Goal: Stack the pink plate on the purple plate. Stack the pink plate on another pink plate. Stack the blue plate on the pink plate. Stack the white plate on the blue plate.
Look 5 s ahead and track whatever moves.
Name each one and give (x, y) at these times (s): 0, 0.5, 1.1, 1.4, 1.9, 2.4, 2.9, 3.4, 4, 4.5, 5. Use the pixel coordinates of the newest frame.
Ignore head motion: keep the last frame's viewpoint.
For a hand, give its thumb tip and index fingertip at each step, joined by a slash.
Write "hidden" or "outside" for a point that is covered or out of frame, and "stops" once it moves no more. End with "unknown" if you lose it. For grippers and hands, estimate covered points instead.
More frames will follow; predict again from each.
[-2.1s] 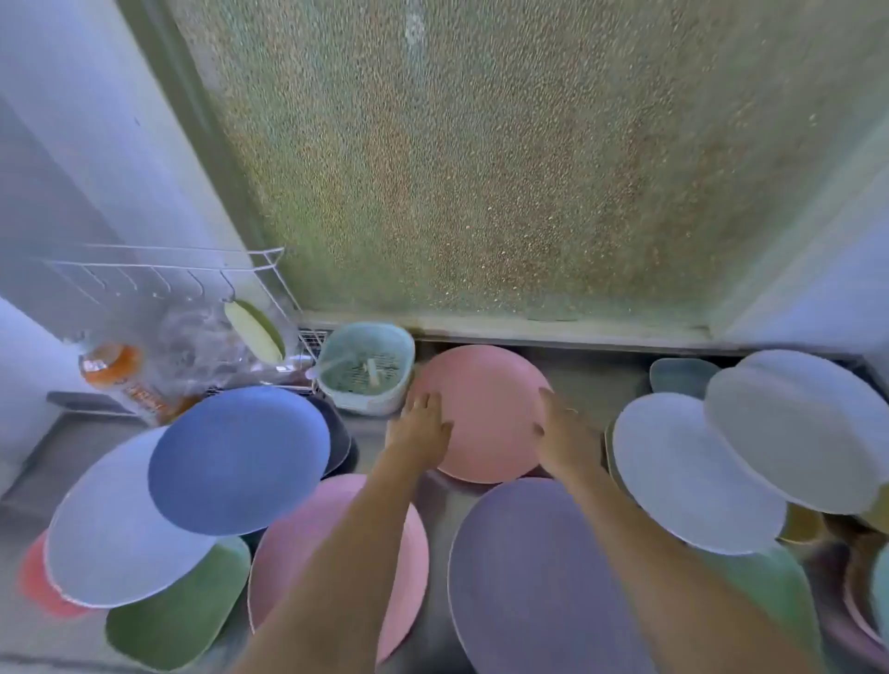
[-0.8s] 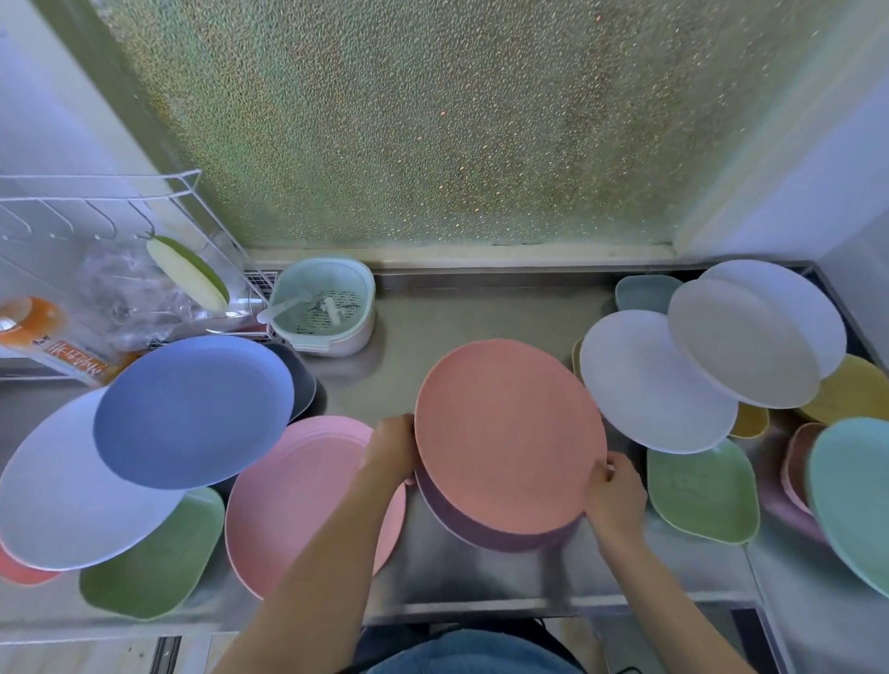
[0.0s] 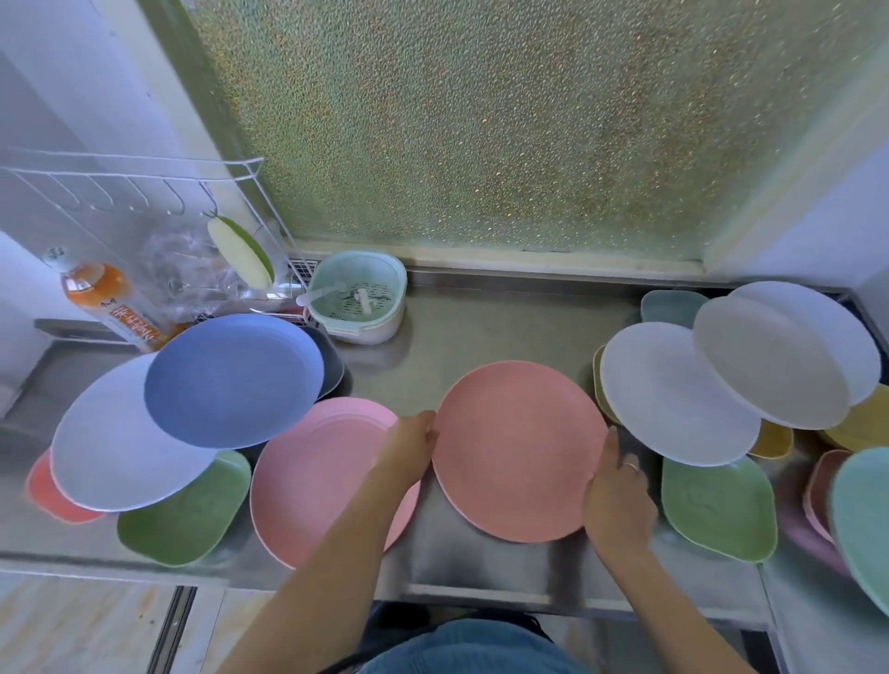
pink plate: (328, 482) (328, 482) (331, 486) (353, 465) (523, 438) (514, 451) (530, 536) (530, 536) (530, 536) (530, 536) hidden
blue plate: (233, 381) (233, 381) (229, 380) (232, 386) (286, 399) (343, 414) (501, 415) (523, 450) (514, 448) (517, 449) (511, 517)
off-white plate: (770, 361) (770, 361) (770, 361) (770, 361) (770, 361) (770, 361) (770, 361) (770, 361) (770, 361) (750, 352) (521, 427)
left hand: (430, 429)/(434, 423) (287, 424)/(295, 448) (228, 449)/(244, 441) (208, 450)/(227, 450) (236, 453)/(265, 467) (289, 462)/(317, 483) (417, 410)/(418, 454) (439, 448)/(434, 456) (425, 441)/(422, 456) (431, 438)/(426, 466) (420, 430)/(432, 459)
right hand: (601, 477)/(619, 430) (400, 446)/(386, 414) (408, 421)/(400, 423) (417, 387)/(414, 394) (607, 423)/(603, 428) (584, 455)/(588, 407) (574, 419)/(579, 394) (598, 449)/(615, 409) (687, 401)/(711, 373) (733, 392)/(726, 378) (561, 513)/(530, 502)

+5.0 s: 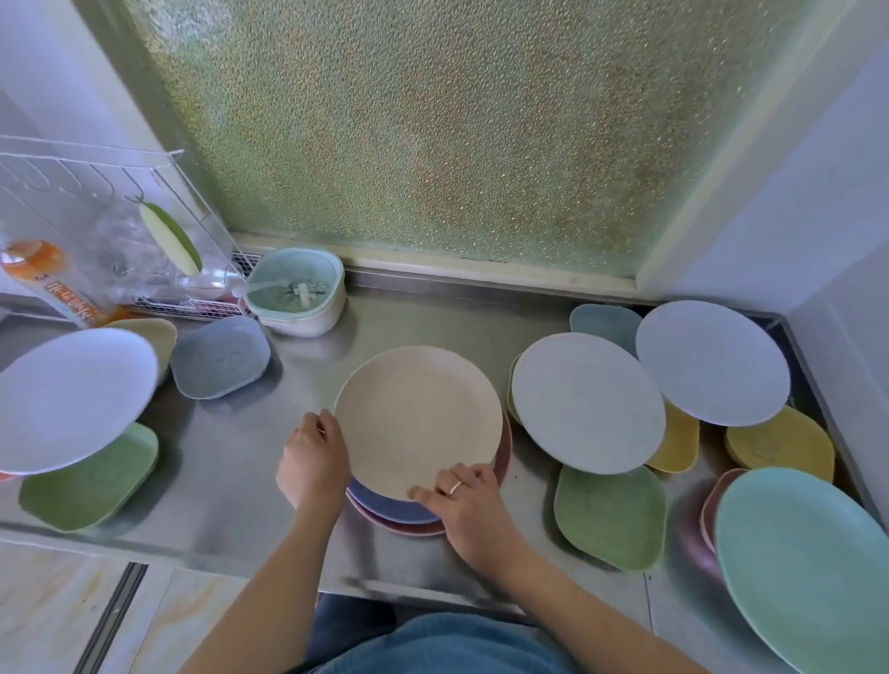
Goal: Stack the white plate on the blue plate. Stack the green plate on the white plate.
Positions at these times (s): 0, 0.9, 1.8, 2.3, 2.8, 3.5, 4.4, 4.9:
large salmon-pink plate: (417, 528) (417, 528) (417, 528) (417, 528) (417, 528) (417, 528) (417, 528) (324, 451)
off-white plate: (418, 421) (422, 446) (423, 441) (423, 441) (423, 441) (423, 441) hidden hidden
green plate: (806, 567) (806, 567) (806, 567) (819, 575) (736, 477) (438, 440) (424, 446) (320, 451)
left hand: (316, 416)/(326, 445) (339, 421)/(350, 424) (426, 398)/(431, 383) (599, 485)/(616, 477) (633, 388)/(618, 404) (363, 400)/(363, 420) (349, 430)/(347, 406) (234, 461)/(230, 447)
right hand: (444, 507)/(414, 494) (492, 465)/(505, 426) (533, 463)/(552, 436) (739, 620)/(741, 590) (684, 572)/(670, 536) (505, 456)/(527, 413) (501, 453)/(521, 427) (398, 427)/(407, 399)

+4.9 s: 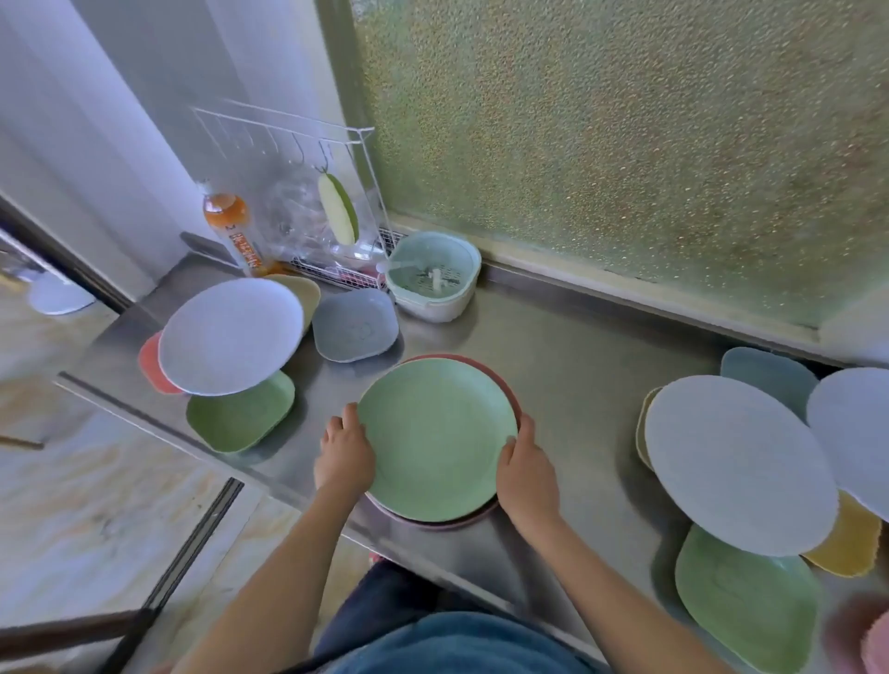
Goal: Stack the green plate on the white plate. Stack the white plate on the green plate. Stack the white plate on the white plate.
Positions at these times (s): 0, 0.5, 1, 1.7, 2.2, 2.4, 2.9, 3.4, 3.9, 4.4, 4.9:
large salmon-pink plate: (440, 441) (405, 431) (405, 431) hidden hidden hidden hidden hidden hidden hidden hidden
green plate: (436, 439) (406, 429) (406, 429) (406, 429) hidden hidden hidden hidden hidden hidden hidden
white plate: (231, 336) (214, 328) (230, 331) (396, 400) (392, 430) (400, 432) (490, 433) (533, 435) (535, 437) (535, 437) hidden
white plate: (740, 464) (740, 464) (740, 464) (740, 464) (740, 464) (740, 464) (740, 464) (740, 464) (724, 457) (545, 424) (535, 433)
left hand: (356, 427)/(353, 412) (207, 366)/(198, 367) (199, 373)/(175, 367) (336, 354)/(321, 383) (331, 389)/(319, 408) (339, 391)/(346, 375) (430, 396)/(435, 373) (466, 399)/(469, 374) (466, 400)/(467, 377) (462, 379)/(483, 388) (468, 403)/(471, 377)
right hand: (515, 436)/(527, 409) (340, 386)/(336, 360) (293, 348)/(298, 351) (477, 403)/(478, 385) (476, 418)/(486, 400) (466, 434)/(489, 412) (561, 445)/(582, 417) (643, 474)/(622, 474) (685, 507)/(689, 497) (603, 487)/(590, 495) (607, 478)/(597, 521)

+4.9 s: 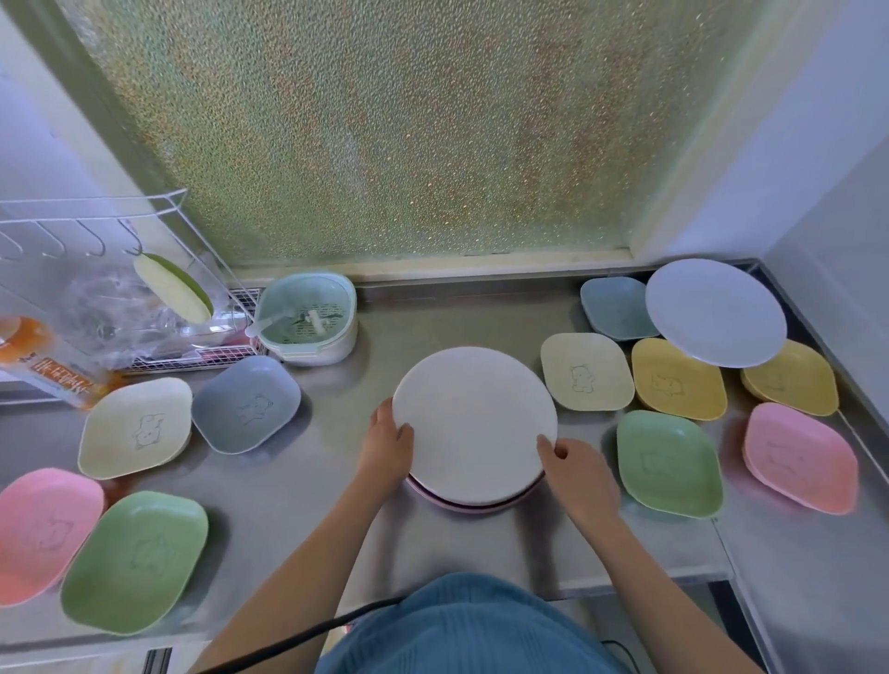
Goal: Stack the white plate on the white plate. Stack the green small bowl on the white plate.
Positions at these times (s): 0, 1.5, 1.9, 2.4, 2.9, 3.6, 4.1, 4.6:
white plate: (715, 313) (698, 288) (566, 293) (449, 401) (472, 417) (477, 422) (443, 432) (345, 467)
left hand: (404, 427)/(394, 400) (450, 370)/(433, 340) (429, 338)/(420, 338) (372, 417)/(363, 388) (398, 432)/(389, 400) (400, 421)/(387, 418) (361, 439)/(357, 428) (248, 495)/(256, 485)
right hand: (547, 432)/(555, 472) (721, 289)/(720, 286) (618, 297)/(608, 291) (496, 461)/(488, 456) (536, 415)/(551, 386) (546, 407)/(547, 374) (511, 414)/(510, 382) (412, 435)/(410, 398)

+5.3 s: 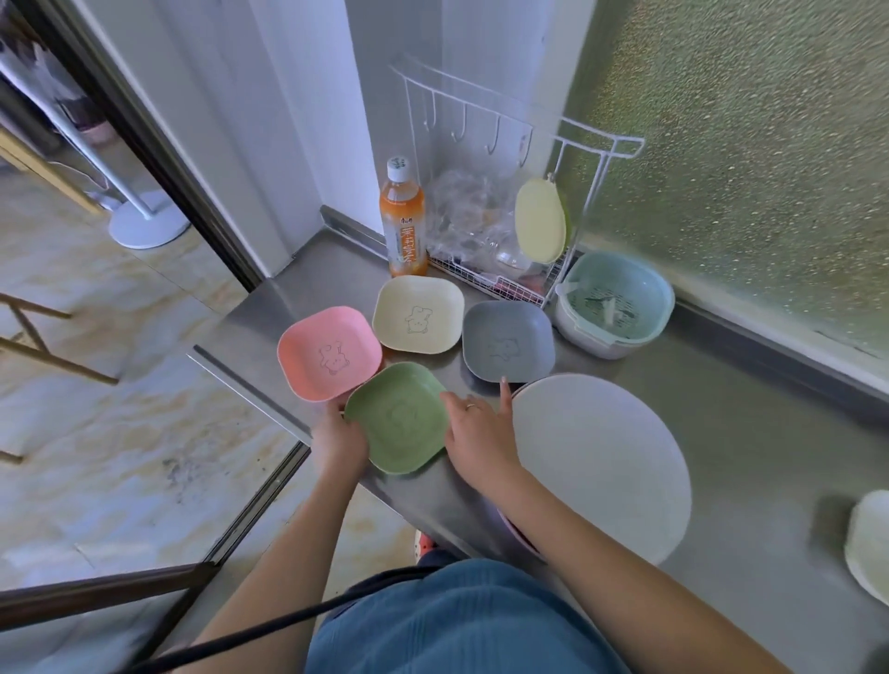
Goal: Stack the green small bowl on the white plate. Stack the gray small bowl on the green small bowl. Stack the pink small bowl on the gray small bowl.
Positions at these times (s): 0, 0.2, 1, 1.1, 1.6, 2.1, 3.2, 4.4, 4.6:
small green square bowl: (400, 417) (407, 400) (583, 462) (582, 461) (599, 454) (599, 454) hidden hidden hidden
small gray square bowl: (508, 342) (508, 342) (508, 342) (508, 342) (507, 335) (508, 335) (572, 441) hidden hidden
small pink square bowl: (329, 353) (329, 353) (329, 353) (329, 353) (329, 351) (330, 355) (458, 401) (591, 457) (589, 457)
left hand: (349, 411)/(350, 403) (354, 398)/(363, 390) (535, 406)/(550, 383) (538, 399)/(549, 377) (371, 373)/(350, 368) (343, 393)/(347, 378) (482, 461)/(489, 447) (531, 425)/(540, 391) (528, 425)/(543, 389)
right hand: (457, 420)/(447, 391) (458, 400)/(453, 359) (648, 457)/(646, 424) (644, 454)/(652, 420) (492, 361)/(493, 361) (483, 360)/(473, 355) (622, 494)/(615, 446) (649, 461)/(677, 419) (645, 463)/(662, 419)

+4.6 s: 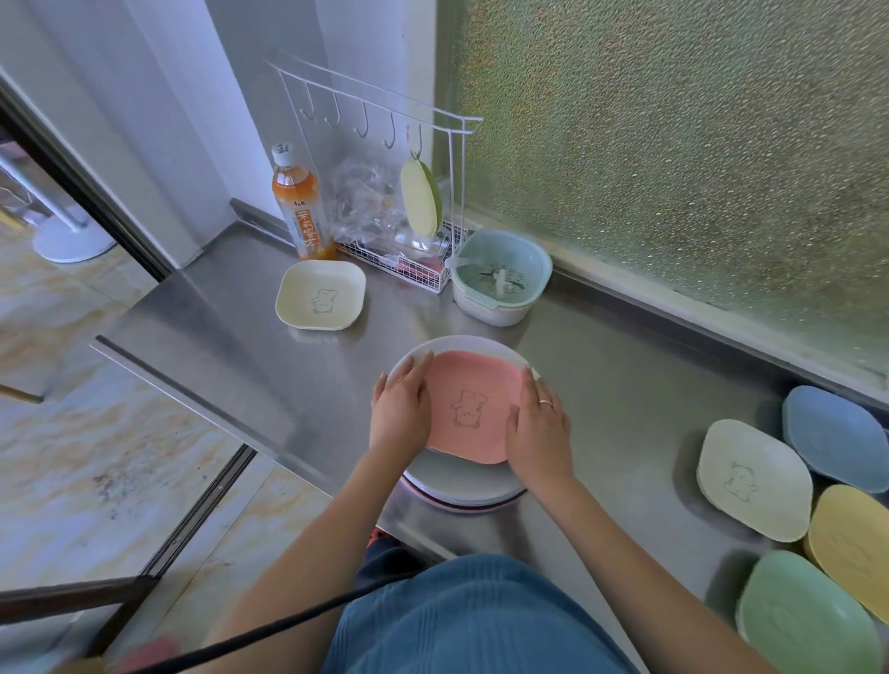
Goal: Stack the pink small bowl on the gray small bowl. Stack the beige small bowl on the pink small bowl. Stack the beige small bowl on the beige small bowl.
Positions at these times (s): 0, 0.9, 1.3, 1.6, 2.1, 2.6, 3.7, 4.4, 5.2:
white plate: (464, 479) (464, 479) (464, 479) (464, 479) (464, 479) (464, 479) (591, 491) (649, 505) (649, 505)
small beige square bowl: (321, 295) (321, 291) (329, 294) (395, 296) (464, 386) (467, 405) (609, 429) (603, 423) hidden
small beige square bowl: (754, 479) (754, 479) (754, 479) (754, 479) (754, 479) (754, 479) (754, 479) (750, 417) (655, 438)
left hand: (412, 380)/(428, 349) (294, 314)/(278, 292) (290, 300)/(294, 306) (349, 300)/(344, 312) (416, 361)/(394, 382) (397, 362)/(397, 380) (530, 385)/(541, 394) (526, 386)/(535, 393) (575, 401)/(584, 411)
right hand: (515, 405)/(531, 367) (350, 310)/(352, 313) (369, 298)/(377, 272) (441, 277)/(453, 254) (522, 376)/(525, 340) (535, 389)/(543, 361) (715, 456)/(685, 454) (753, 478)/(752, 461) (657, 496)/(655, 485)

